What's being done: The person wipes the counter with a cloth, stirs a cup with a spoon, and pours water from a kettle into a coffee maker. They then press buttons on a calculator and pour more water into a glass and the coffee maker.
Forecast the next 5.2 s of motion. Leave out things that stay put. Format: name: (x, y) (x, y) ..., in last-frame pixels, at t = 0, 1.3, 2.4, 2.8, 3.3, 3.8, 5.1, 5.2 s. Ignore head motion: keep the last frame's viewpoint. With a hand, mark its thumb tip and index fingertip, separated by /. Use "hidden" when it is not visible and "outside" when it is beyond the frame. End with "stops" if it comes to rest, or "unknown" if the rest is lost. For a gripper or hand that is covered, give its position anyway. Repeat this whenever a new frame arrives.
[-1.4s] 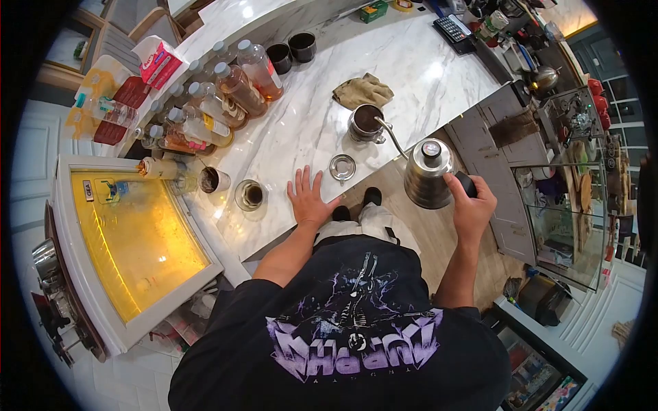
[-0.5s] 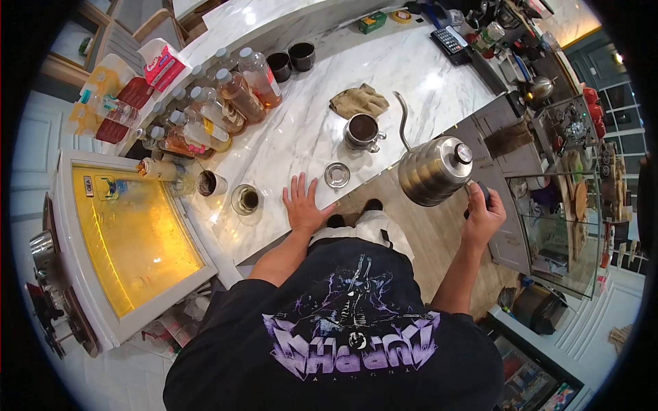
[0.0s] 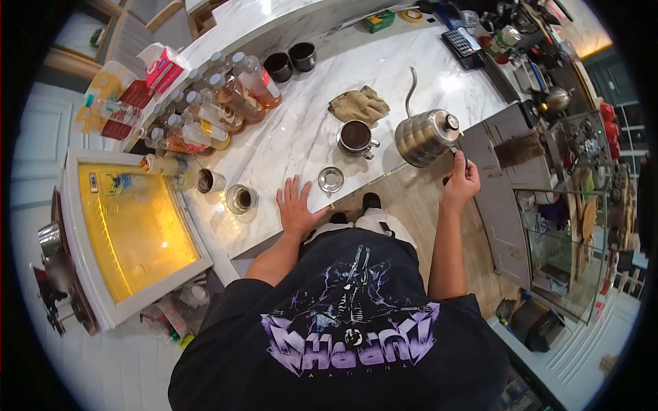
steel gooseneck kettle: (426, 138) (406, 121) stops
round steel lid: (330, 179) (330, 179) (330, 179) (330, 179) (330, 179) (329, 191) (356, 130) (356, 133)
left hand: (325, 210)/(309, 183) (338, 207)/(308, 183) (316, 215)/(296, 198) (309, 220)/(298, 204) (306, 222)/(298, 202) (303, 223)/(297, 203) (320, 213)/(298, 197) (320, 212)/(298, 197)
right hand: (457, 151)/(455, 159) (432, 125)/(433, 134) (355, 196)/(353, 185) (332, 209)/(331, 200) (334, 208)/(334, 205) (334, 211)/(334, 209) (377, 128)/(375, 128) (377, 130)/(375, 129)

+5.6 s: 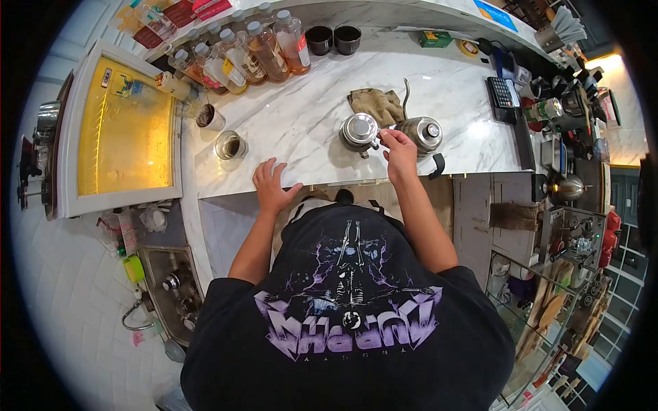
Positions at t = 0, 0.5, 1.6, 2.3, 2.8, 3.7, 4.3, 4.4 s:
steel coffee dripper on glass mug: (359, 135) (357, 135) (360, 136) (360, 135) (340, 126) (291, 89) (286, 80) (286, 80)
round steel lid: (360, 127) (358, 128) (361, 131) (362, 131) (341, 121) (289, 82) (284, 74) (284, 74)
left hand: (300, 185)/(284, 165) (301, 182)/(284, 165) (294, 177)/(283, 163) (282, 176)/(275, 163) (278, 173)/(269, 159) (246, 177)/(240, 167) stops
right hand: (382, 131)/(381, 131) (380, 133)/(378, 133) (368, 166)/(371, 158) (364, 156)/(359, 160) (349, 145)/(345, 151) (301, 105)/(299, 113) (300, 97)/(300, 98) (301, 106)/(304, 105)

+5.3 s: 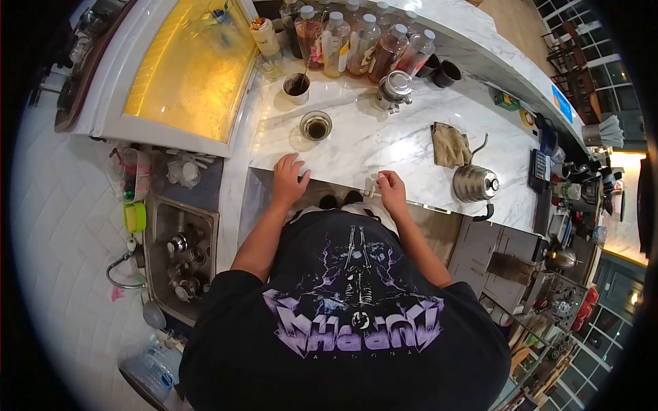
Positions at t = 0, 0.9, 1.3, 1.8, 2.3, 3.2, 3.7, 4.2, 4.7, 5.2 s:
olive-brown cloth: (450, 144) (452, 141) (442, 148) (422, 150) (409, 140) (359, 133) (417, 162) (355, 177) (384, 146) (439, 126)
left hand: (307, 173)/(303, 164) (351, 179)/(351, 171) (346, 176)/(345, 168) (317, 171)/(314, 162) (292, 149)/(284, 132) stops
right hand: (379, 175)/(377, 174) (440, 148)/(448, 135) (426, 158)/(428, 149) (410, 162)/(432, 145) (402, 152)/(416, 137) (361, 143)/(360, 128) (414, 175)/(424, 163) (363, 190)/(372, 175) (379, 160)/(382, 147) (434, 136)/(444, 125)

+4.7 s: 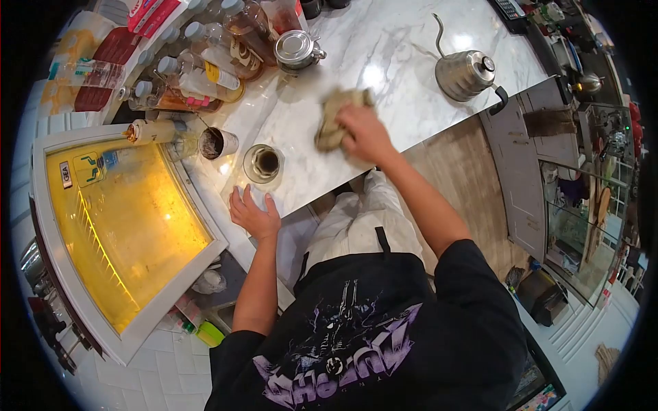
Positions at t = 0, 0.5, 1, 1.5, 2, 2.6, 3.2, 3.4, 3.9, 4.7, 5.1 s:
olive-brown cloth: (341, 116) (378, 46) (329, 151) (374, 31) (341, 93) (317, 183) (207, 188) (215, 180) (248, 231) (225, 193) (225, 193)
left hand: (268, 195)/(247, 186) (266, 196)/(245, 186) (267, 197)/(247, 186) (266, 196)/(246, 185) (267, 197)/(247, 186) (253, 217)/(243, 207) (248, 275)/(240, 269) (255, 279)/(247, 274) (249, 278)/(242, 273) (272, 258)/(265, 254) (330, 205)/(321, 196)
right hand: (348, 136)/(340, 121) (382, 61)/(382, 41) (351, 160)/(337, 151) (372, 43)/(372, 25) (354, 109)/(336, 92) (333, 204)/(310, 192) (217, 201)/(201, 193) (223, 199)/(210, 188) (259, 243)/(244, 228) (319, 218)/(313, 203) (386, 160)/(380, 151)

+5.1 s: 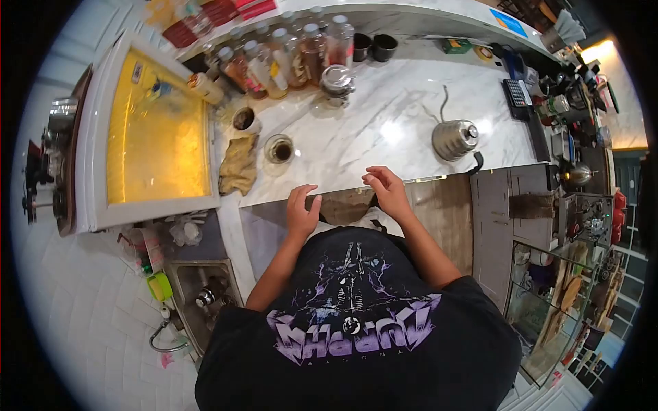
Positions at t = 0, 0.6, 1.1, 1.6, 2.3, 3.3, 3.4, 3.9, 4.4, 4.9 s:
steel gooseneck kettle: (454, 139) (455, 139) (442, 140) (412, 138) (384, 132) (372, 126) stops
left hand: (317, 197)/(313, 188) (375, 176)/(372, 169) (377, 173)/(373, 166) (366, 172)/(361, 165) (340, 166)/(335, 161) (344, 166)/(342, 162) (355, 165)/(353, 161) (413, 178)/(410, 173) (420, 173)/(418, 168) (464, 142)/(462, 134)
right hand: (370, 177)/(368, 171) (481, 153)/(476, 157) (475, 146)/(468, 164) (443, 129)/(445, 149) (414, 118)/(418, 137) (406, 164)/(409, 160) (409, 165)/(410, 163) (450, 177)/(449, 175) (465, 167)/(462, 166) (513, 136)/(506, 137)

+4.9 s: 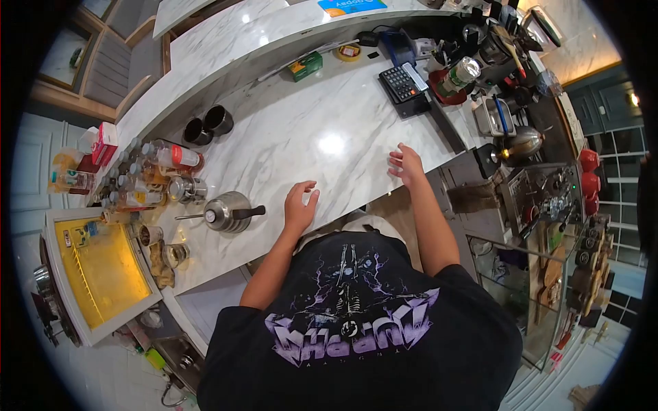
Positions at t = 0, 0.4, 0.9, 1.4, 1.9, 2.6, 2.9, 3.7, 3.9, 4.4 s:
black calculator: (402, 83) (402, 83) (402, 83) (402, 83) (401, 90) (408, 114) (408, 118) (323, 120) stops
flat black scale: (412, 107) (413, 106) (412, 107) (408, 108) (407, 117) (416, 143) (418, 146) (346, 141) stops
left hand: (317, 193)/(314, 184) (342, 160)/(337, 153) (339, 158)/(333, 151) (357, 140)/(352, 133) (345, 153)/(338, 146) (375, 119)/(372, 104) (384, 122)/(385, 111) (294, 139)/(295, 128) (288, 130)/(283, 125) (278, 79)/(270, 77)
right hand: (400, 145)/(396, 147) (410, 116)/(405, 122) (417, 112)/(415, 118) (409, 116)/(409, 121) (408, 124)/(408, 130) (419, 149)/(419, 157) (420, 154)/(420, 161) (352, 146)/(355, 155) (355, 150)/(356, 156) (322, 68)/(320, 59)

